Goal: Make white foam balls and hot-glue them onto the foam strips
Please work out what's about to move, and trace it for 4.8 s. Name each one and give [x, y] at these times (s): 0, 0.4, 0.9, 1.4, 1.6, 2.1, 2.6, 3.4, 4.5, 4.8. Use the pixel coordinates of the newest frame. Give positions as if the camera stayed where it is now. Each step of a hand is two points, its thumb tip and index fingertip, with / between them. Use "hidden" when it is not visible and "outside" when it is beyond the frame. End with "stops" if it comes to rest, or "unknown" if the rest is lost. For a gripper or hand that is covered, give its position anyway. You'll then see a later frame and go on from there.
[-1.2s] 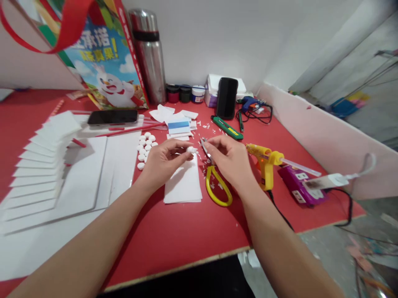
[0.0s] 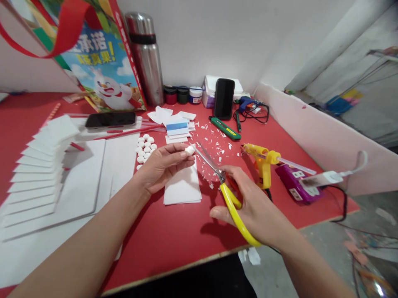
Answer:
scissors with yellow and red handles: [226, 187] [217, 184] [216, 186] [215, 191] [215, 191] [230, 172] [214, 166] [211, 180] stops
white foam ball: [190, 150] [194, 153] [195, 154] [197, 158] [197, 158] [195, 156] [191, 155] [189, 150] [186, 147] [186, 146]
left hand: [189, 155]/[186, 149] [191, 157]/[190, 153] [193, 158]/[190, 155] [196, 161]/[192, 159] [196, 162]/[192, 159] [194, 161]/[191, 153] [191, 156]/[188, 150] [192, 154]/[191, 147] [188, 148]/[185, 144] [187, 147]/[186, 144]
right hand: [207, 207]/[219, 174] [198, 204]/[211, 173] [196, 203]/[211, 182] [207, 196]/[205, 186] [206, 195]/[205, 188] [220, 173]/[225, 169] [208, 162]/[216, 163] [187, 151]/[188, 154] [189, 152]/[189, 147] [189, 150]/[190, 147]

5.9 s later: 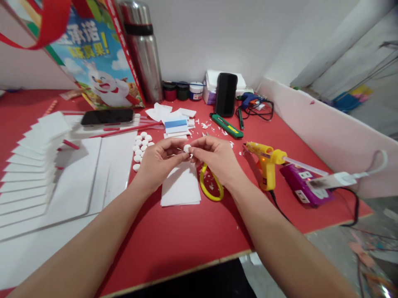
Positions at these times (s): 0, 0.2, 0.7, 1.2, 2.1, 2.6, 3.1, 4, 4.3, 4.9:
white foam ball: [187, 149] [186, 150] [185, 150] [186, 154] [187, 153] [186, 153] [187, 152] [156, 164] stops
left hand: [193, 154]/[189, 144] [191, 154]/[189, 145] [187, 149]/[187, 155] [191, 153]/[189, 160] [185, 155]/[187, 148] [185, 155]/[186, 146] [188, 154]/[185, 144] [158, 166]/[160, 157] [158, 166]/[157, 159] [139, 160]/[138, 156]
right hand: [186, 149]/[191, 150] [187, 147]/[192, 150] [186, 153]/[186, 145] [185, 158]/[183, 147] [188, 148]/[187, 149] [187, 150]/[185, 148] [200, 142]/[198, 135] [202, 142]/[199, 138] stops

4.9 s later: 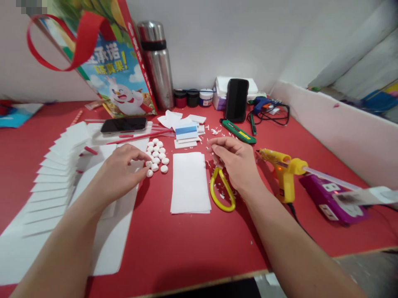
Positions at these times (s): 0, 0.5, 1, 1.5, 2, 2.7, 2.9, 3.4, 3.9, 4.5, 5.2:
white foam ball: [164, 169] [164, 169] [164, 169] [164, 169] [164, 169] [164, 169] [164, 169] [164, 169] [165, 162] [168, 160] [168, 160]
left hand: [150, 166]/[149, 163] [156, 167]/[153, 167] [158, 170]/[156, 170] [157, 168]/[158, 167] [151, 161]/[155, 155] [157, 167]/[164, 164] [159, 167]/[164, 165] [162, 171]/[146, 164] [162, 163]/[150, 159] [161, 162]/[148, 159] [166, 163]/[152, 162]
right hand: [213, 148]/[211, 145] [213, 147]/[210, 145] [213, 147]/[211, 145] [214, 146]/[211, 144] [215, 146]/[212, 144] [213, 146]/[211, 144] [213, 147]/[211, 145] [212, 147]/[208, 147] [210, 149]/[207, 148] [210, 149]/[207, 148] [195, 168]/[196, 150]

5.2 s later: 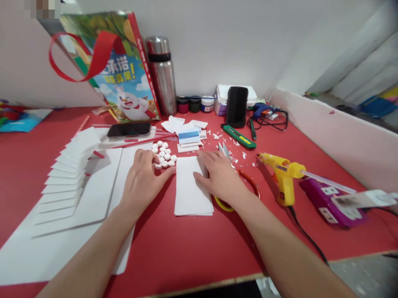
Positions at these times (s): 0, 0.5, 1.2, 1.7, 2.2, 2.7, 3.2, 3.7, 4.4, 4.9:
scissors with yellow and red handles: [233, 172] [233, 172] [233, 172] [233, 172] [233, 172] [230, 176] [241, 176] [260, 192] [292, 207] [287, 203]
stack of white paper sheets: [193, 186] [197, 186] [240, 136] [226, 140] [194, 121] stops
left hand: [170, 166]/[157, 165] [186, 186]/[181, 193] [181, 179]/[177, 187] [182, 182]/[178, 189] [182, 184]/[177, 190] [183, 184]/[177, 190] [187, 185]/[176, 191] [192, 184]/[191, 186] [237, 153]/[224, 137] [235, 140]/[220, 134]
right hand: [198, 171]/[198, 154] [203, 171]/[199, 167] [255, 135]/[259, 134] [232, 144]/[240, 139] [207, 126]/[215, 123] [237, 188]/[238, 178] [240, 188]/[237, 171] [259, 182]/[255, 200] [280, 203]/[262, 192] [274, 195]/[257, 189]

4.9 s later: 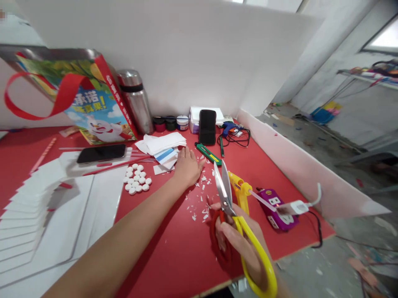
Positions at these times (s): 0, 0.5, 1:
left hand: [205, 159]/[194, 152] [208, 162]/[206, 156] [212, 187]/[219, 187]

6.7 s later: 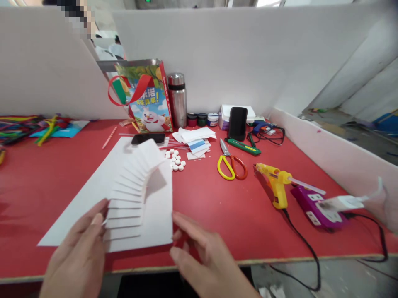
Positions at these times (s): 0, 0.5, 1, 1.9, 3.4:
white foam staircase model: [139, 201] [202, 199] [201, 196] stops
yellow hot glue gun: [276, 180] [276, 180] [276, 180] hidden [243, 174]
left hand: [100, 218]/[102, 205] [183, 217]/[175, 198] [189, 229]/[174, 184] [171, 167]/[167, 169] [179, 168]/[178, 164]
right hand: [173, 251]/[167, 243] [232, 227]/[224, 213] [224, 199]/[221, 194] unknown

